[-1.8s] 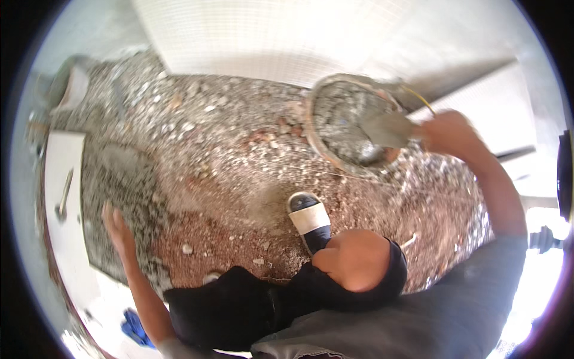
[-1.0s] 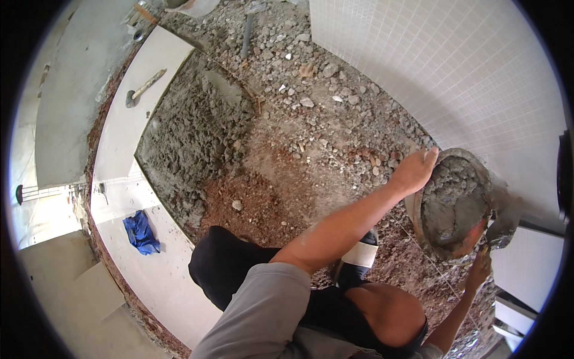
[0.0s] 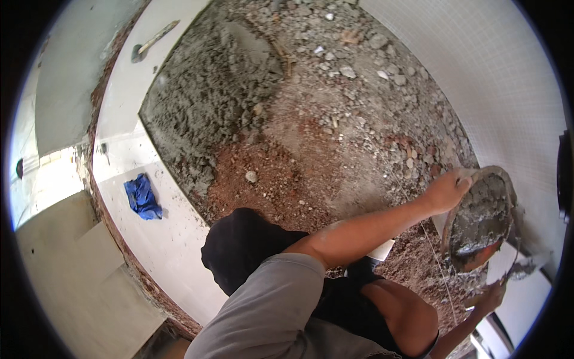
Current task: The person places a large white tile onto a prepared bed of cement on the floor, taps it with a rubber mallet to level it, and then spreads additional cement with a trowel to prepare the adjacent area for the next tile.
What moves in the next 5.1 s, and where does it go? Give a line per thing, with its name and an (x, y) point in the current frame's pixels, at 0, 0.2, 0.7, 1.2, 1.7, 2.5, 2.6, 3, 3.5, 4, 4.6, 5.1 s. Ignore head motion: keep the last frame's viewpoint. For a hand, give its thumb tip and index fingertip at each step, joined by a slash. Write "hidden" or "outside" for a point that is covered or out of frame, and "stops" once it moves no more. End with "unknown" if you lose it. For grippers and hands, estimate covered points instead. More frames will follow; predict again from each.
steel trowel with wooden handle: (526, 267) (517, 270) (466, 246) (457, 247) (493, 198) (495, 249) (474, 245) (453, 248) (478, 226) (399, 140) (521, 212) (492, 240)
left hand: (469, 181)/(466, 178) (456, 180)/(456, 173) (469, 186)/(470, 166) (475, 202)/(477, 167) (473, 295)/(501, 228) (455, 222)/(459, 179) (459, 229)/(461, 185) (458, 231)/(460, 185) (468, 255)/(479, 208) outside (451, 186)/(449, 154) (455, 222)/(462, 183)
right hand: (497, 282)/(498, 279) (491, 296)/(493, 293) (460, 270)/(463, 265) (444, 257)/(444, 255) (463, 272)/(474, 257) (491, 284)/(496, 280) (475, 266)/(479, 262) (461, 262)/(464, 263) (472, 269)/(480, 256) (445, 179)/(457, 161) (525, 242)/(529, 239) (491, 281)/(496, 273)

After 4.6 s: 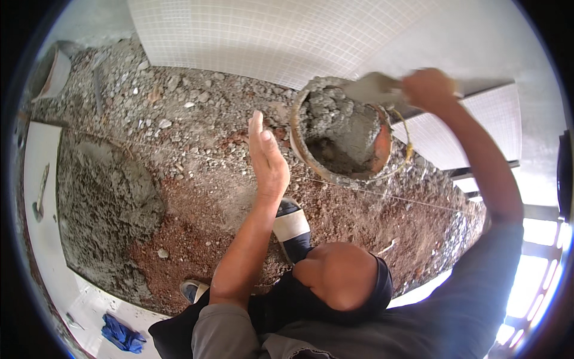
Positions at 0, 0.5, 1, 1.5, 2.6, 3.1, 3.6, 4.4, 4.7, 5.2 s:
steel trowel with wooden handle: (377, 89) (378, 133) (341, 172) (365, 164) (133, 178) (146, 237) (132, 144) (141, 186) (88, 215) (128, 226)
mortar bucket with yellow handle: (341, 131) (347, 141) (330, 138) stops
left hand: (267, 133)/(261, 114) (306, 152)/(292, 122) (328, 149)/(311, 125) (361, 150)/(337, 124) (118, 337)/(114, 331) (166, 328)/(163, 336) (160, 329)/(160, 339) (160, 327)/(158, 335) stops
right hand: (405, 102)/(407, 97) (412, 157)/(411, 148) (358, 183)/(363, 176) (370, 184)/(371, 181) (163, 194)/(164, 171) (162, 251)/(176, 246) (149, 155)/(162, 142) (152, 203)/(168, 212) (101, 227)/(115, 225) (138, 236)/(148, 225)

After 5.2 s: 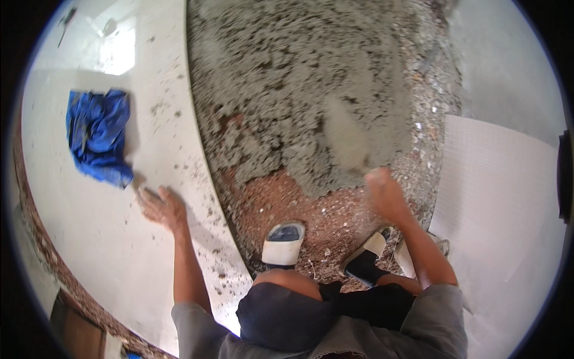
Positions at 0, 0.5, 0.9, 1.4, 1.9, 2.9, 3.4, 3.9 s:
steel trowel with wooden handle: (348, 142) (273, 157) (260, 189) (366, 51) (364, 39) (381, 65) (345, 138) (276, 172)
right hand: (366, 175)/(368, 176) (297, 178)/(311, 182) (290, 210)/(305, 206) (383, 82)/(391, 87) (382, 78)/(385, 75) (391, 110)/(393, 108) (361, 182)/(367, 177) (287, 199)/(299, 198)

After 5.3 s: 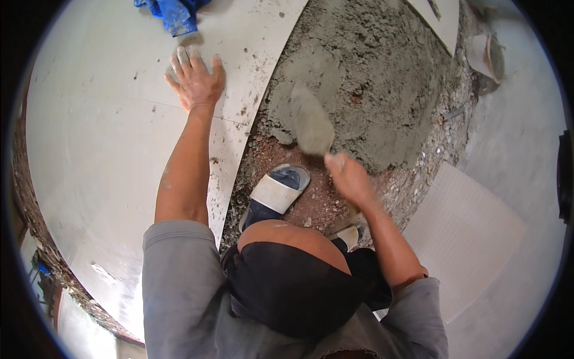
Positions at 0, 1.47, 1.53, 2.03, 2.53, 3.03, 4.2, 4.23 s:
steel trowel with wooden handle: (313, 126) (352, 121) (353, 114) (419, 256) (375, 275) (367, 288) (384, 285) (388, 284)
mortar bucket with yellow handle: (384, 272) (384, 272) (384, 272) (384, 272) (384, 272) (378, 274) (370, 270) (370, 270)
left hand: (216, 58)/(190, 47) (198, 68)/(175, 55) (198, 68)/(175, 55) (183, 41)/(167, 35) (433, 187)/(440, 177) (403, 264)/(399, 255) (399, 269)/(409, 258) (398, 262)/(408, 252)
right hand: (323, 160)/(331, 168) (366, 150)/(371, 158) (364, 148)/(368, 157) (404, 282)/(406, 280) (371, 287)/(372, 286) (366, 304)/(366, 301) (374, 304)/(375, 299) (378, 304)/(378, 299)

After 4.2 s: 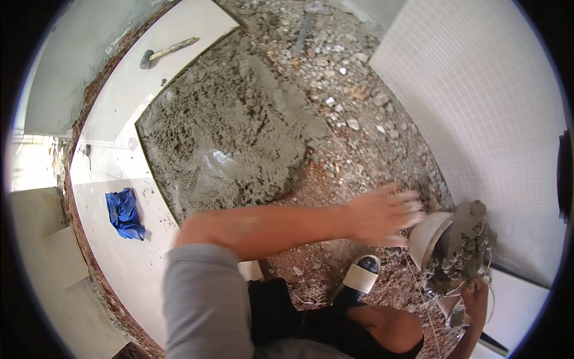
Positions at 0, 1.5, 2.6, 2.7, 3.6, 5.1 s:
steel trowel with wooden handle: (466, 251) (452, 249) (444, 266) (448, 267) (409, 220) (427, 278)
mortar bucket with yellow handle: (441, 247) (441, 247) (449, 250) (446, 248) (432, 265) (459, 261)
left hand: (404, 245)/(420, 213) (419, 244)/(423, 215) (429, 258)/(437, 229) (432, 256)/(437, 226) (397, 278)/(398, 264) (470, 219)/(461, 219)
right hand: (465, 290)/(466, 280) (465, 261)/(465, 260) (439, 288)/(441, 284) (449, 286)/(449, 281) (447, 250)/(456, 242) (423, 291)/(419, 294)

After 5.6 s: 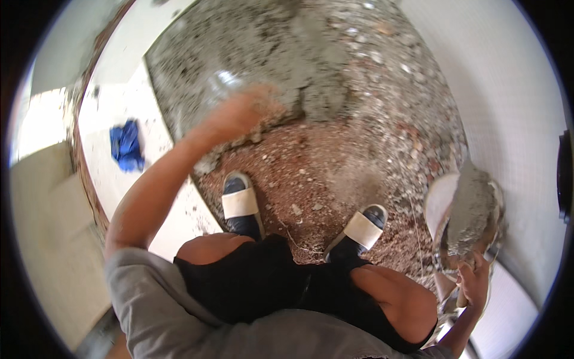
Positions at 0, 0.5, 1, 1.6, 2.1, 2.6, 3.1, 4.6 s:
steel trowel with wooden handle: (470, 220) (260, 128) (252, 133) (217, 164) (217, 157) (229, 183) (217, 148) (325, 113)
left hand: (266, 113)/(275, 94) (176, 238)/(176, 238) (166, 211)/(160, 219) (170, 209)/(164, 217) unknown
right hand: (462, 267)/(463, 259) (310, 136)/(302, 119) (264, 154)/(271, 162) (220, 180)/(237, 179) (223, 179)/(239, 174) (237, 202)/(251, 194) (222, 135)/(230, 121) (325, 153)/(346, 154)

